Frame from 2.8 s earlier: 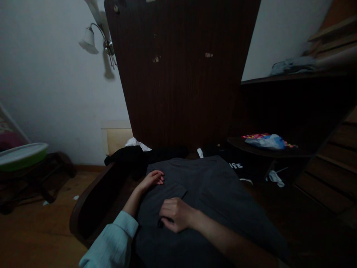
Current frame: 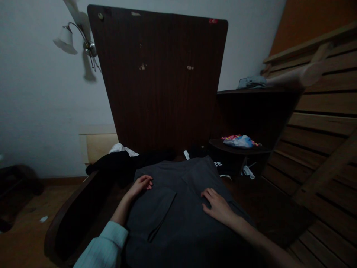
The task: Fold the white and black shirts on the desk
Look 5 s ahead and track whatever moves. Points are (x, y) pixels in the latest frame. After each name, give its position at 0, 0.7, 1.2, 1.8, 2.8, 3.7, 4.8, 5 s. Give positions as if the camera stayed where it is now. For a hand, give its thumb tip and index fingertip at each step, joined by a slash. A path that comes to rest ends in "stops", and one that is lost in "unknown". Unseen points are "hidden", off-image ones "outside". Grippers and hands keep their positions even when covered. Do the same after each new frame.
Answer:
dark gray T-shirt: (184, 210) (190, 221) (189, 221) (187, 221) (179, 212) (185, 221) stops
left hand: (152, 178)/(151, 180) (121, 233)/(114, 235) (114, 234)/(112, 235) (106, 221)/(106, 224) (97, 176)/(99, 177) (113, 215)/(110, 217) (117, 222)/(125, 214) (116, 225)/(124, 205)
right hand: (205, 205)/(201, 200) (243, 207)/(244, 204) (241, 207)/(237, 208) (238, 201)/(242, 203) unknown

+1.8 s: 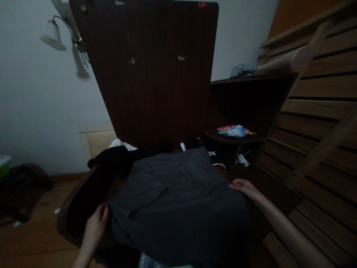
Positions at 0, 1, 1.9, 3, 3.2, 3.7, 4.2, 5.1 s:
dark gray T-shirt: (181, 205) (174, 198) (179, 204) (181, 204) (180, 205) (181, 204) (180, 203) (181, 200)
left hand: (109, 207)/(110, 209) (97, 169)/(99, 170) (115, 201)/(113, 204) (118, 207)/(126, 201) (118, 210)/(124, 193) (110, 212)/(118, 198) (112, 211)/(113, 206) (114, 211)/(119, 209)

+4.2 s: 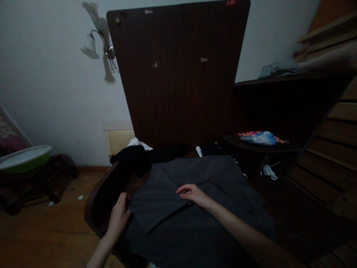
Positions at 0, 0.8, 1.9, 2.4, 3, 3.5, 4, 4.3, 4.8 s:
dark gray T-shirt: (196, 211) (196, 207) (199, 206) (200, 206) (197, 212) (193, 210) (192, 207) (193, 206) (191, 204)
left hand: (129, 207)/(130, 203) (130, 208)/(135, 206) (154, 167)/(153, 169) (148, 166)/(145, 162) (155, 179)/(159, 170) (206, 195)/(212, 184) (209, 192)/(212, 182) (210, 193)/(214, 181) (203, 176)/(203, 172)
right hand: (180, 198)/(176, 195) (152, 166)/(151, 161) (175, 191)/(172, 183) (179, 199)/(174, 194) (180, 211)/(174, 202) (233, 204)/(228, 192) (231, 199)/(230, 194) (222, 190)/(221, 183) (210, 182)/(209, 182)

